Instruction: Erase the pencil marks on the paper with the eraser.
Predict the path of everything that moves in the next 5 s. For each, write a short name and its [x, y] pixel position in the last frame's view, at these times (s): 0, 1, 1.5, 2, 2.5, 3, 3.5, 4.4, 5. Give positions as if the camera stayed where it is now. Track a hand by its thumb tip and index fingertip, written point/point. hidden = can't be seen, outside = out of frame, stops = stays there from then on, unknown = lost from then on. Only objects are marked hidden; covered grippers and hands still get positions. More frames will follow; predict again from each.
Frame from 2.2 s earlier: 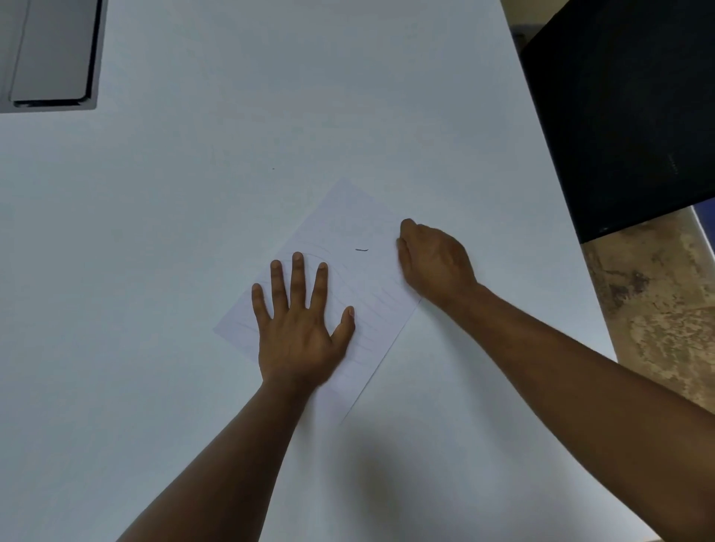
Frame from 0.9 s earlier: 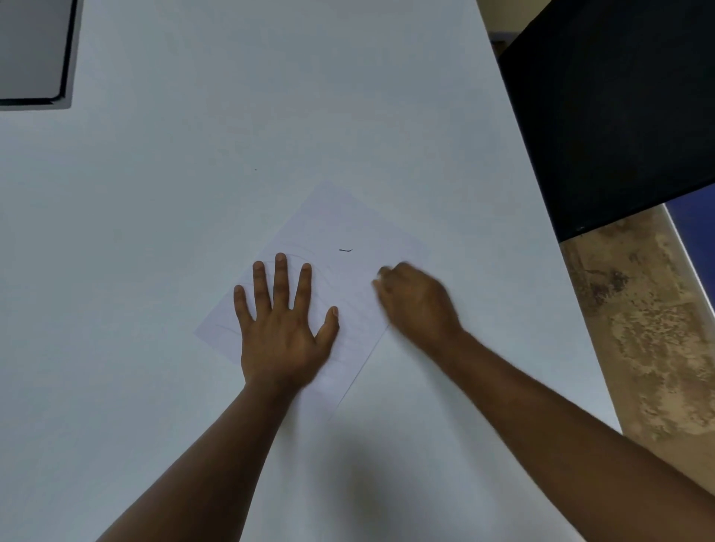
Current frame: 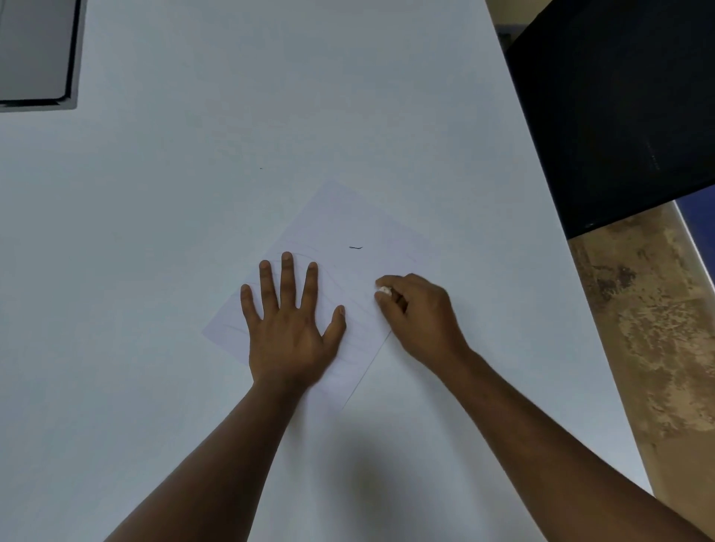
white paper sheet with pencil lines: [328, 291] [328, 291] [328, 291] [328, 291] [328, 291] [328, 291] [328, 291] [352, 298] [365, 301]
small white eraser: [383, 292] [373, 312] [387, 293] [411, 270] [400, 270] [397, 260] [405, 256] [390, 314] [318, 337]
left hand: [337, 308]/[306, 263] [342, 311]/[320, 268] [351, 322]/[324, 284] [351, 324]/[328, 283] [351, 323]/[323, 283] [348, 322]/[320, 284] [347, 322]/[321, 284] [339, 326]/[316, 287] [304, 334]/[297, 293]
right hand: [383, 291]/[381, 282] [375, 312]/[371, 303] [394, 294]/[392, 294] [419, 270]/[415, 267] [409, 269]/[405, 266] [407, 254]/[409, 262] [416, 254]/[414, 258] [394, 313]/[389, 311] [325, 336]/[327, 338]

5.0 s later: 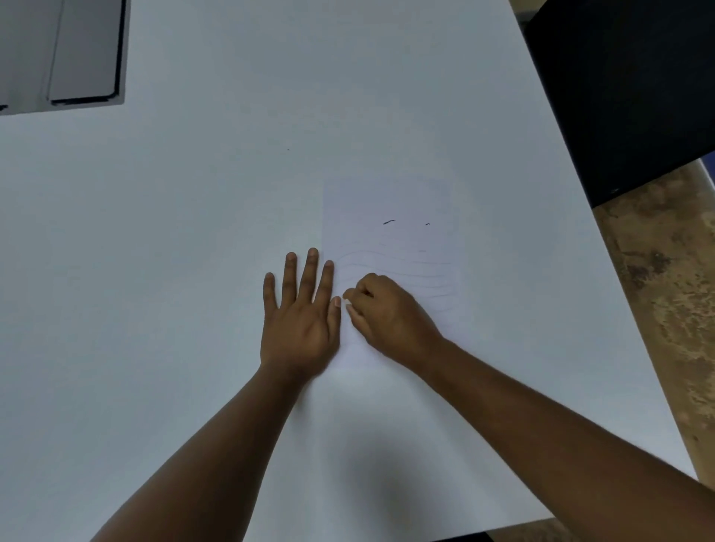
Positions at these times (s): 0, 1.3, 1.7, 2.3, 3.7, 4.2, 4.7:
small white eraser: [346, 302] [370, 243] [366, 216] [352, 223] [330, 195] [324, 243] [362, 274]
left hand: [333, 299]/[325, 263] [333, 297]/[315, 260] [336, 297]/[315, 261] [337, 298]/[306, 260] stops
right hand: [352, 300]/[354, 303] [375, 238]/[377, 240] [373, 210]/[378, 215] [355, 220]/[358, 222] [330, 193]/[340, 199] [325, 239]/[335, 242] [362, 275]/[359, 268]

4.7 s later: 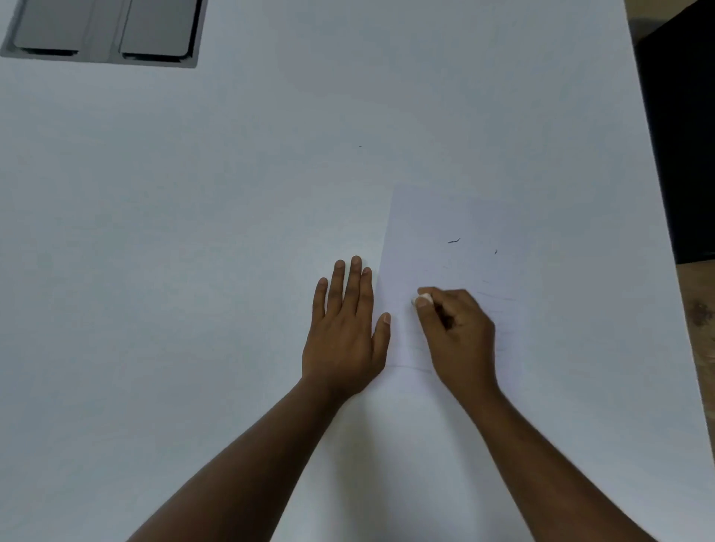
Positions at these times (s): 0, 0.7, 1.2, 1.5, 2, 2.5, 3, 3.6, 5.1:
white paper sheet with pencil lines: [450, 293] [447, 260] [447, 259] [442, 256] stops
small white eraser: [422, 298] [438, 277] [417, 270] [405, 254] [396, 249] [408, 241] [395, 241] [429, 159] [456, 166]
left hand: [381, 312]/[361, 267] [392, 283]/[382, 239] [414, 303]/[389, 239] stops
right hand: [422, 300]/[419, 291] [438, 280]/[437, 271] [414, 269]/[414, 263] [411, 256]/[411, 257] [398, 249]/[396, 250] [413, 240]/[413, 237] [397, 241]/[395, 237] [433, 160]/[434, 167] [460, 167]/[457, 176]

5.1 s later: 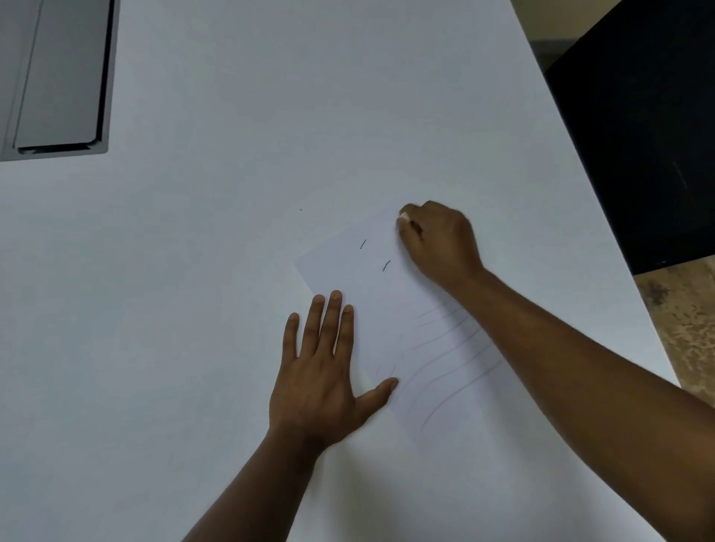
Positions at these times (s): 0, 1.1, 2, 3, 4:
small white eraser: [403, 217] [461, 269] [414, 295] hidden hidden
left hand: [391, 373]/[346, 305] [386, 371]/[346, 307] [378, 307]/[353, 262] stops
right hand: [407, 218]/[407, 225] [466, 264]/[456, 267] [417, 289]/[418, 294] [430, 245]/[432, 256] [435, 226]/[439, 234]

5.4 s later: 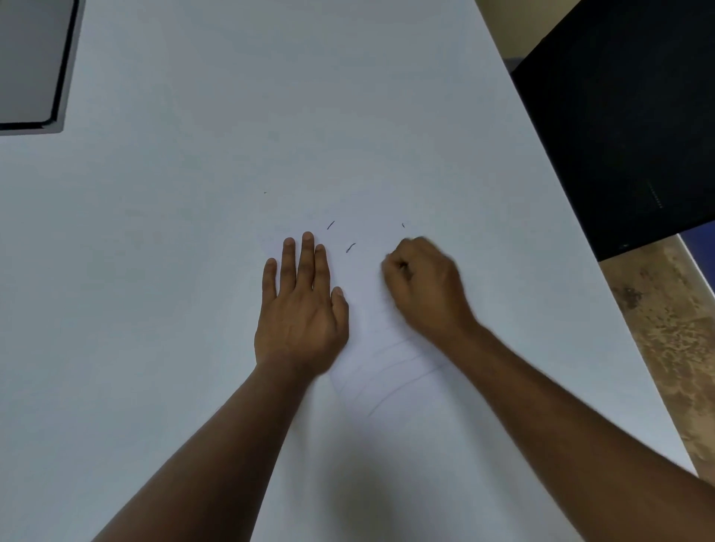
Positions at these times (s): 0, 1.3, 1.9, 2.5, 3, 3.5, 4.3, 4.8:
white paper sheet with pencil lines: [365, 298] [365, 298] [365, 298] [365, 298] [365, 298] [365, 298] [365, 298] [390, 323]
small white eraser: hidden hidden [345, 311] [405, 280] [365, 330] [350, 320] [366, 275] [380, 314]
left hand: [334, 288]/[315, 244] [330, 288]/[315, 242] [315, 289]/[303, 244] [323, 279]/[305, 243] [323, 280]/[305, 244] [311, 275]/[295, 241] [311, 283]/[296, 244] [346, 294]/[335, 253]
right hand: [395, 263]/[398, 273] [464, 256]/[460, 251] [345, 307]/[351, 324] [413, 279]/[410, 288] [378, 331]/[378, 334] [350, 323]/[349, 324] [372, 272]/[380, 280] [377, 315]/[379, 321]

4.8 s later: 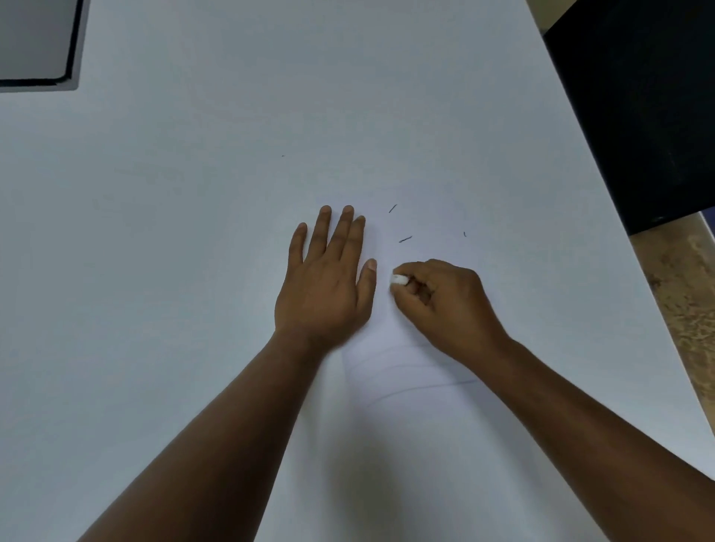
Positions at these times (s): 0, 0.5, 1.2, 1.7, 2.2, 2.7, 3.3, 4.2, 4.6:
white paper sheet with pencil lines: [408, 293] [408, 272] [408, 265] [408, 265] [408, 265] [425, 275] [432, 250] stops
small white eraser: [400, 279] [416, 235] [389, 349] [377, 358] [375, 332] [383, 348] [395, 301] [402, 291] [405, 286]
left hand: [365, 259]/[354, 218] [353, 262]/[350, 224] [353, 254]/[345, 215] [351, 252]/[343, 214] [351, 254]/[343, 217] [351, 256]/[342, 219] [358, 236]/[353, 196] [368, 230]/[361, 193] [368, 229]/[362, 193]
right hand: [397, 280]/[398, 287] [413, 241]/[408, 233] [391, 344]/[408, 364] [385, 359]/[396, 373] [393, 333]/[404, 349] [392, 339]/[383, 343] [393, 282]/[391, 302] [409, 346]/[413, 359] [405, 284]/[406, 288]

